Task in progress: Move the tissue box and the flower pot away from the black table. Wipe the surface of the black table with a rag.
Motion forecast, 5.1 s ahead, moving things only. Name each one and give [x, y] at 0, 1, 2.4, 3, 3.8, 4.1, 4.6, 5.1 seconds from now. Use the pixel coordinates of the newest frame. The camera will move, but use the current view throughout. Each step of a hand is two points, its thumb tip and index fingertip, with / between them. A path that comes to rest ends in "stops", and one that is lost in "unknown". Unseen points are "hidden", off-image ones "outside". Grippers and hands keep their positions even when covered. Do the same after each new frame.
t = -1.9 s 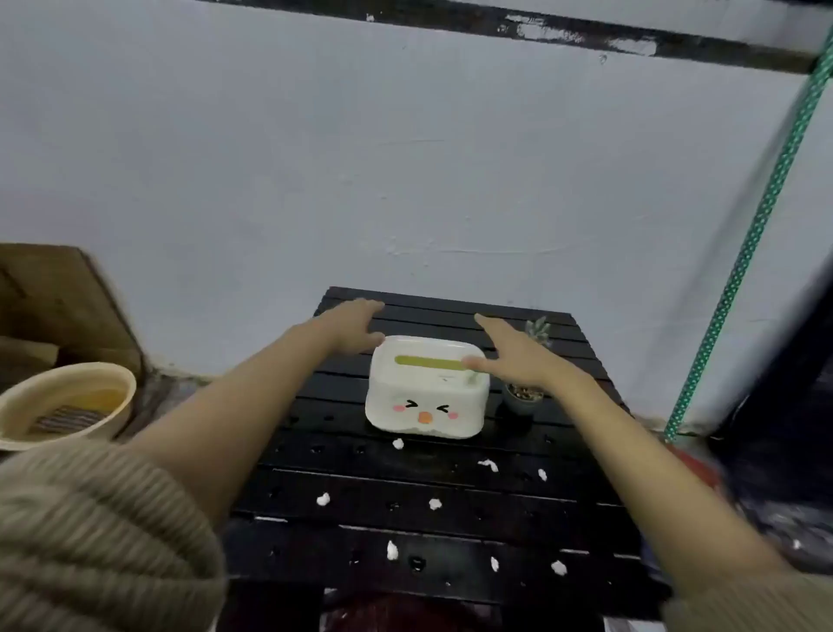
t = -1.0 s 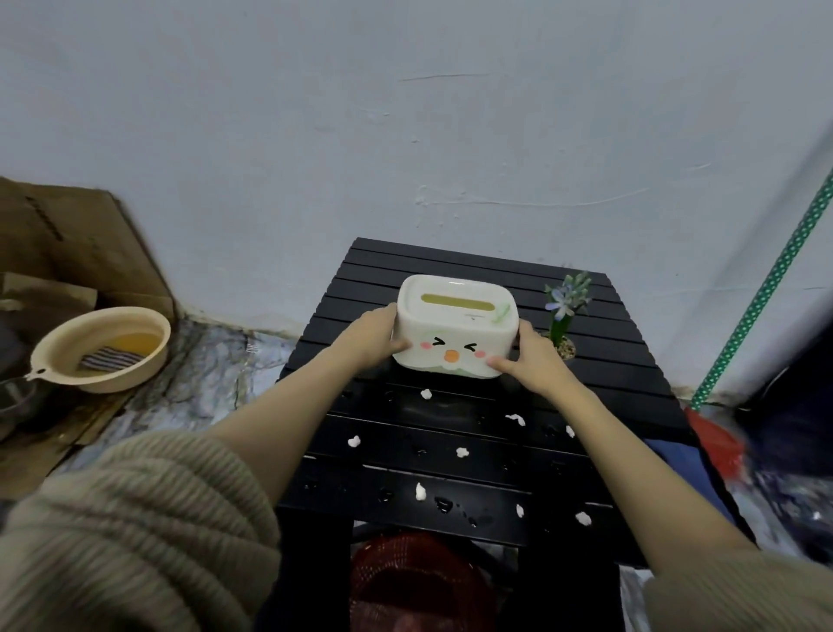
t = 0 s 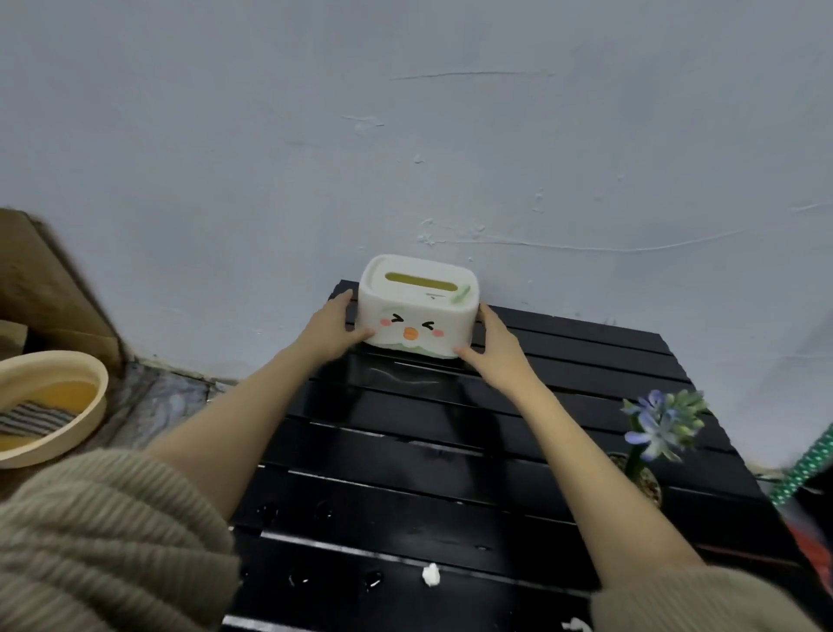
white paper scrap: [575, 624] [575, 624] [575, 624] [575, 624] [545, 607] [428, 619] stops
left hand: [375, 331]/[354, 293] [377, 454]/[366, 408] [379, 450]/[369, 400] [324, 527]/[315, 465] [195, 600]/[216, 537] [199, 602]/[224, 541] [210, 598]/[229, 535] [204, 595]/[228, 531]
right hand: [453, 342]/[468, 301] [608, 527]/[662, 467] [526, 392]/[564, 350] outside [573, 629]/[590, 569] [458, 610]/[443, 580] outside outside/[515, 621]

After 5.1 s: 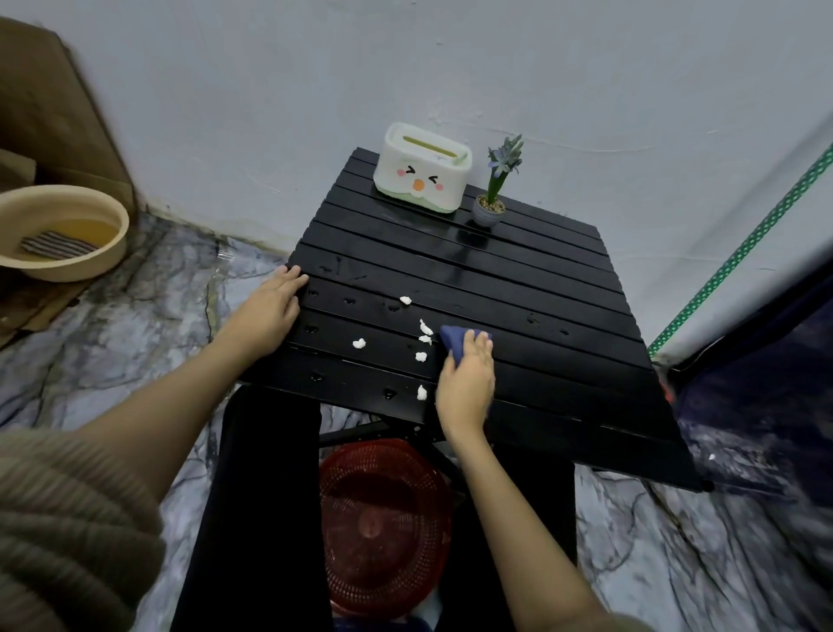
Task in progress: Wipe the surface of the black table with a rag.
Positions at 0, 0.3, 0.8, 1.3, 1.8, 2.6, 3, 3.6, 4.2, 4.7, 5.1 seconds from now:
blue rag: [456, 341] [407, 342] [433, 391] [404, 286] [369, 360] [456, 392] [364, 372] [513, 397] [478, 405] [487, 317] [345, 251]
white paper scrap: [426, 327] [382, 335] [383, 335] [383, 335] hidden hidden hidden hidden hidden hidden hidden
white paper scrap: [422, 392] [426, 408] [388, 393] [388, 393] [388, 393] hidden hidden hidden hidden hidden hidden
left hand: [295, 297]/[303, 272] [293, 296]/[303, 271] [293, 296]/[302, 272] [294, 297]/[302, 272] [294, 297]/[303, 272] [297, 298]/[304, 273] [298, 301]/[305, 276] [296, 308]/[306, 283] [295, 308]/[305, 283] [297, 289]/[305, 261] [304, 262]/[314, 236]
right hand: [456, 353]/[478, 327] [415, 355]/[409, 327] [438, 400]/[418, 377] [408, 293]/[408, 270] [376, 375]/[356, 351] [460, 407]/[453, 380] [370, 376]/[356, 362] [513, 412]/[519, 385] [474, 407]/[461, 387] [482, 323]/[504, 304] [344, 256]/[350, 233]

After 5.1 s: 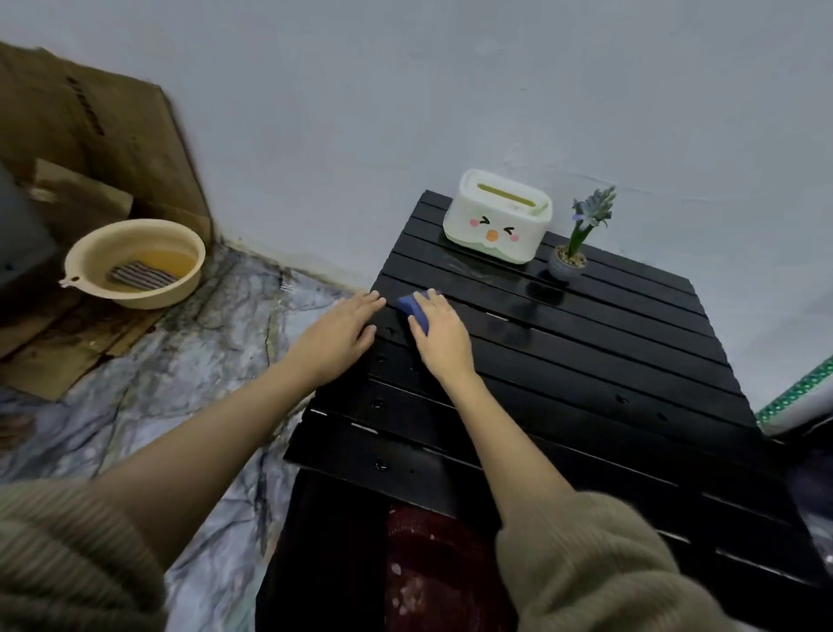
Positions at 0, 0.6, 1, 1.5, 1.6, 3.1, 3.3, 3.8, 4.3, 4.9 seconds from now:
blue rag: [413, 310] [401, 323] [509, 454] [360, 459] [458, 494] [714, 502] [658, 407] [769, 512] [574, 479] [459, 366]
left hand: [371, 326]/[382, 297] [374, 305]/[383, 278] [395, 310]/[404, 283] [405, 317]/[414, 291] [407, 330]/[417, 304] [448, 353]/[454, 329] [448, 354]/[456, 330] [447, 354]/[456, 330] [445, 355]/[455, 328] [408, 347]/[416, 320]
right hand: [412, 316]/[419, 290] [406, 335]/[407, 302] [519, 483]/[502, 434] [379, 497]/[360, 440] [473, 533]/[454, 470] [708, 521]/[709, 483] [659, 422]/[667, 398] [764, 531]/[776, 492] [584, 509]/[575, 459] [466, 386]/[462, 348]

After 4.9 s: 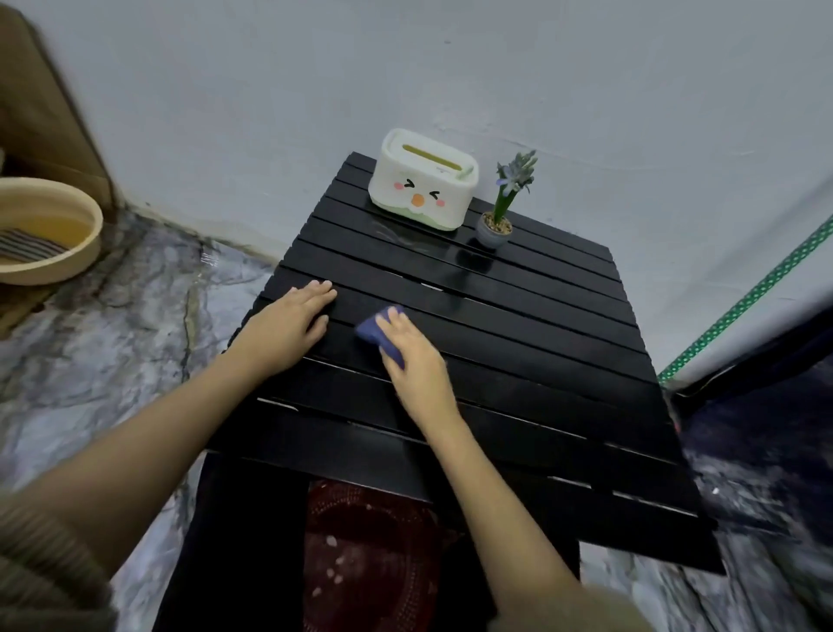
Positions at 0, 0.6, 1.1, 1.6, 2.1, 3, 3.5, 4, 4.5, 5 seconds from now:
blue rag: [379, 334] [349, 315] [389, 291] [553, 366] [317, 294] [428, 417] [484, 362] [658, 484] [711, 517] [711, 517]
left hand: [324, 315]/[334, 287] [314, 311]/[326, 284] [305, 306]/[315, 279] [299, 311]/[309, 281] [296, 278]/[310, 250] [317, 333]/[337, 303] [311, 350]/[327, 320] [306, 349]/[325, 320] [323, 297]/[338, 269] [361, 188]/[361, 160]
right hand: [385, 354]/[382, 316] [361, 333]/[356, 297] [395, 304]/[398, 275] [553, 381]/[562, 353] [314, 317]/[316, 279] [436, 440]/[437, 393] [492, 381]/[501, 347] [660, 507]/[670, 472] [579, 383]/[601, 356] [458, 225]/[476, 198]

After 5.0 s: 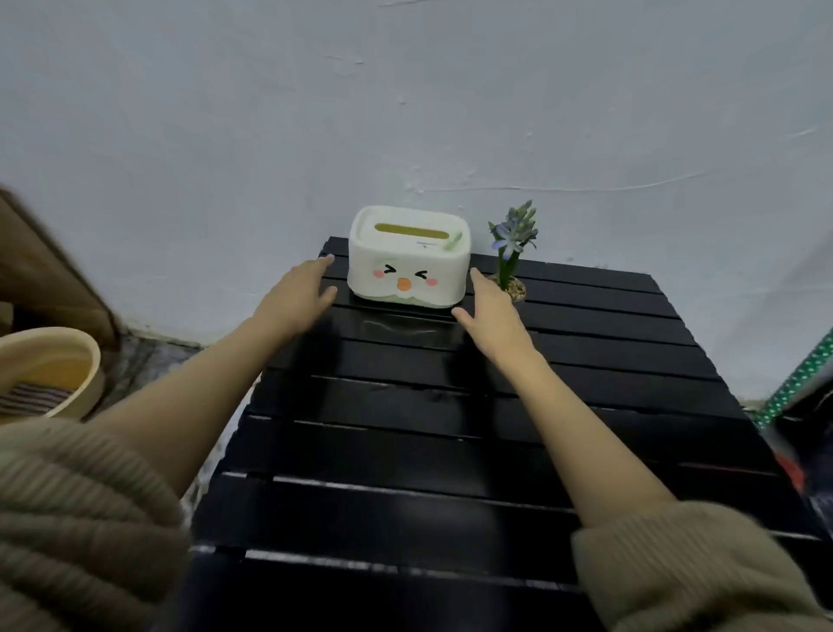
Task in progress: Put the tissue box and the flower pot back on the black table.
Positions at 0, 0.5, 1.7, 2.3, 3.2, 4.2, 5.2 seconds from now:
white tissue box with cartoon face: [409, 257] [409, 255] [463, 412] [457, 399] stops
small gray pot with blue flower: [512, 289] [512, 289] [512, 289] [512, 289] [515, 300] [611, 425] [628, 439]
left hand: [332, 290]/[328, 256] [363, 290]/[357, 248] [402, 480]/[376, 411] [360, 402]/[354, 362] [355, 394]/[350, 357] [348, 398]/[350, 362] [396, 453]/[385, 396]
right hand: [457, 306]/[472, 268] [445, 290]/[466, 254] [532, 463]/[547, 381] [519, 341]/[551, 300] [497, 316]/[527, 283] [584, 452]/[628, 395] [510, 459]/[528, 374]

